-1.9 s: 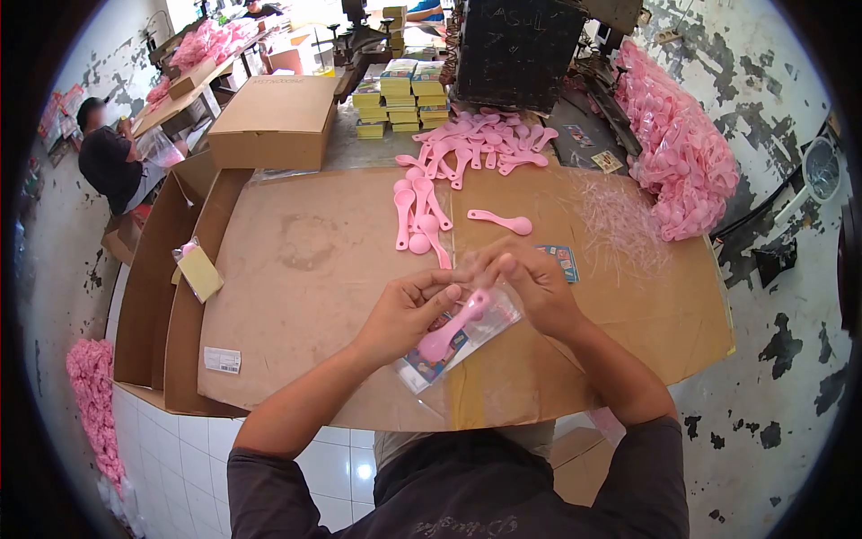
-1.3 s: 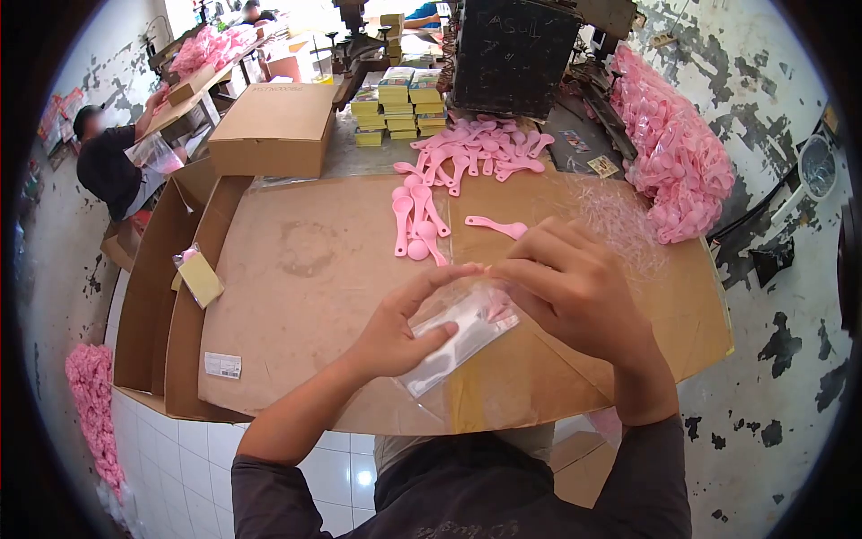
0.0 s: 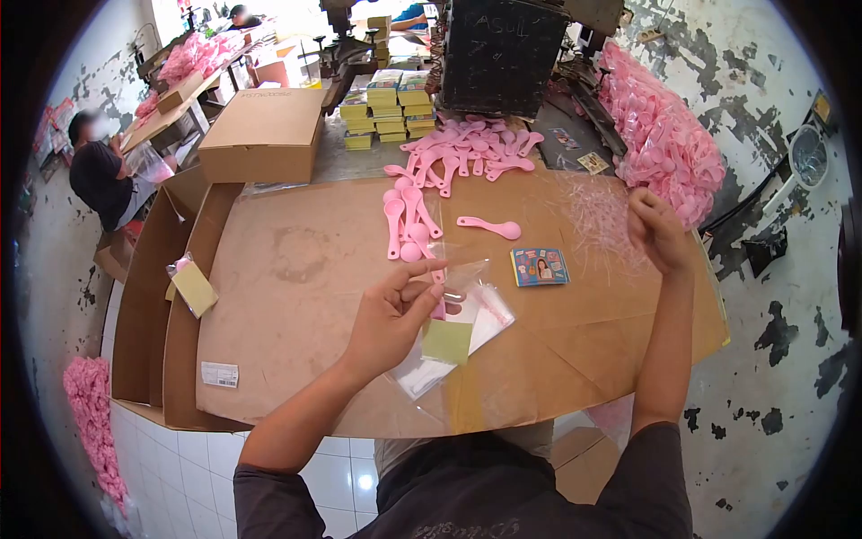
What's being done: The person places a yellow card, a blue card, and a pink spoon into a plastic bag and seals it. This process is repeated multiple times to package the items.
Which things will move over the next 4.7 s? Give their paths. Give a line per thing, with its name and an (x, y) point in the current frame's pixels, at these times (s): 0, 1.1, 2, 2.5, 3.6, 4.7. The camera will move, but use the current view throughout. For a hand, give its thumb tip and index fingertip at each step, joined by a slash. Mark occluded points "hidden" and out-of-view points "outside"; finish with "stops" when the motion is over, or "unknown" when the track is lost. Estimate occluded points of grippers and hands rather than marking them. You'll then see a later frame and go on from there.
pink plastic spoon: (439, 307) (454, 301) (449, 288) (255, 212) hidden hidden
blue picture card with yellow back: (447, 341) (472, 335) (466, 316) (283, 244) hidden hidden
clear plastic bag: (453, 313) (470, 324) (465, 307) (279, 235) hidden hidden
left hand: (440, 291)/(444, 264) (445, 300)/(455, 284) (446, 294)/(447, 265) (259, 232)/(262, 229) (201, 264)/(196, 268) (454, 312)/(443, 288)
right hand: (629, 212)/(620, 207) (493, 288)/(484, 281) (487, 311)/(479, 295) (501, 282)/(492, 274) (497, 311)/(488, 300) (553, 266)/(550, 249)

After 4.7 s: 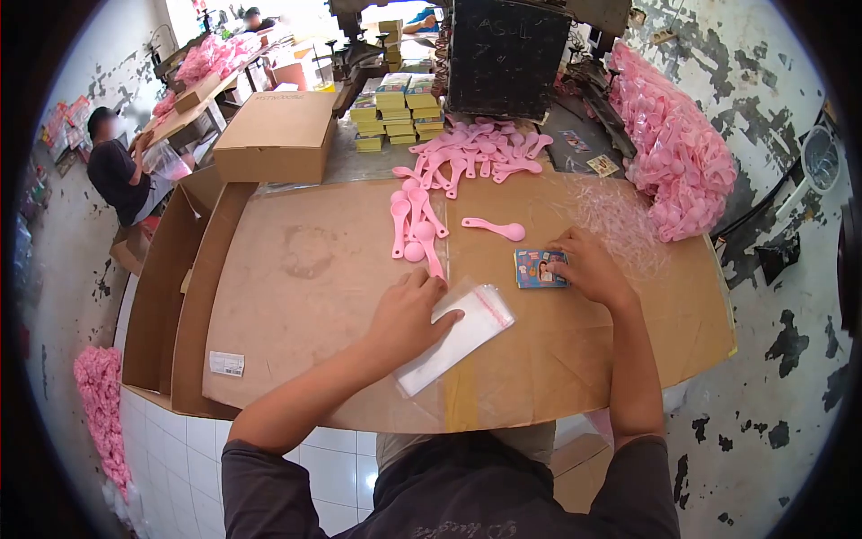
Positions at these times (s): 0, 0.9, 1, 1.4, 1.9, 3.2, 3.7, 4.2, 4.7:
pink plastic spoon: (494, 228) (494, 228) (494, 228) (494, 228) (486, 227) (447, 346) (445, 355) (443, 365) (441, 375)
blue picture card with yellow back: (540, 268) (492, 278) (486, 286) (480, 301) (447, 317) (454, 343) (463, 315) (439, 339) (437, 348)
clear plastic bag: (455, 340) (452, 329) (452, 331) (455, 322) (452, 321) (452, 338) (458, 311) (449, 330) (447, 338)
left hand: (453, 311)/(443, 287) (455, 303)/(450, 285) (457, 308)/(453, 287) (460, 314)/(461, 289) (455, 305)/(456, 290) (461, 315)/(471, 301) (456, 315)/(465, 290) (450, 309)/(460, 282) (456, 314)/(458, 270)
right hand: (555, 268)/(553, 251) (508, 272)/(501, 261) (504, 278)/(497, 266) (496, 293)/(491, 280) (484, 236)/(477, 224) (470, 309)/(461, 301) (473, 296)/(475, 286) (459, 294)/(457, 278) (473, 274)/(471, 257)

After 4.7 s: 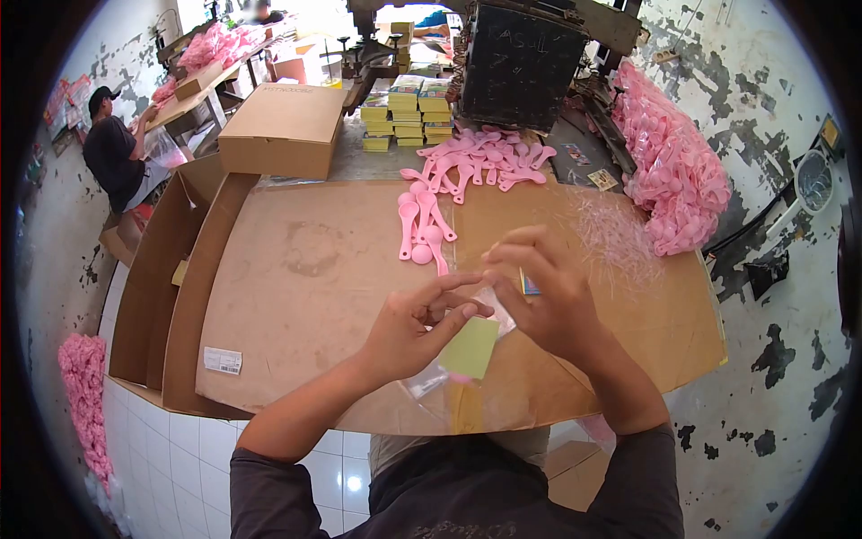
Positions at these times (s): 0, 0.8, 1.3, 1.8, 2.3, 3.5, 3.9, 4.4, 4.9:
pink plastic spoon: (459, 376) hidden hidden (467, 355) (477, 352) (474, 358) (473, 336) (465, 316) hidden
blue picture card with yellow back: (469, 348) (461, 333) (472, 331) (471, 324) (479, 323) (476, 324) (473, 301) (479, 276) (475, 286)
clear plastic bag: (470, 340) (461, 332) (472, 331) (471, 327) (479, 325) (475, 328) (473, 305) (478, 279) (474, 288)
left hand: (474, 317)/(477, 273) (462, 297)/(467, 287) (463, 301)/(471, 296) (456, 296)/(460, 289) (449, 300)/(464, 290) (454, 302)/(459, 294) (452, 293)/(455, 264) (457, 302)/(446, 268) (450, 293)/(445, 275)
right hand: (497, 278)/(497, 261) (641, 250)/(639, 238) (489, 306)/(482, 292) (493, 297)/(485, 291) (501, 297)/(490, 291) (497, 298)/(487, 288) (494, 304)/(481, 288) (501, 280)/(496, 265) (495, 296)/(490, 276)

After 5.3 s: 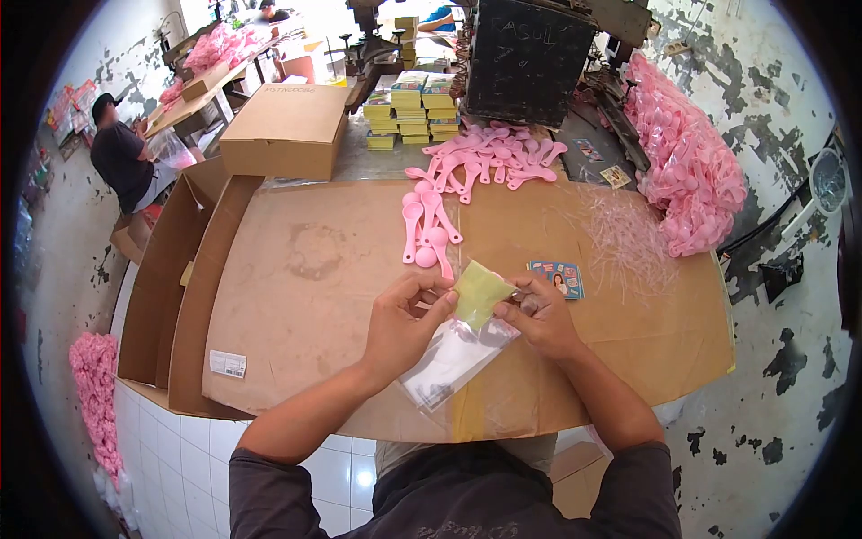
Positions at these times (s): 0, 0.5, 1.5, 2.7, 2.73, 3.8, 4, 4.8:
blue picture card with yellow back: (556, 279) (556, 279) (556, 279) (555, 274) (555, 274) (526, 272) (501, 317) (494, 315)
clear plastic bag: (455, 361) (455, 361) (455, 361) (455, 361) (455, 361) (462, 334) (454, 335) (457, 340)
left hand: (451, 298)/(448, 287) (448, 296)/(445, 295) (451, 303)/(454, 304) (459, 319)/(454, 305) (459, 320)/(454, 305) (454, 303)/(457, 296) (453, 303)/(457, 299) (464, 317)/(469, 302)
right hand: (497, 309)/(496, 287) (493, 314)/(494, 299) (509, 298)/(501, 278) (561, 264)/(568, 252) (559, 264)/(565, 253) (535, 275)/(533, 249) (514, 311)/(504, 293) (512, 307)/(503, 277)

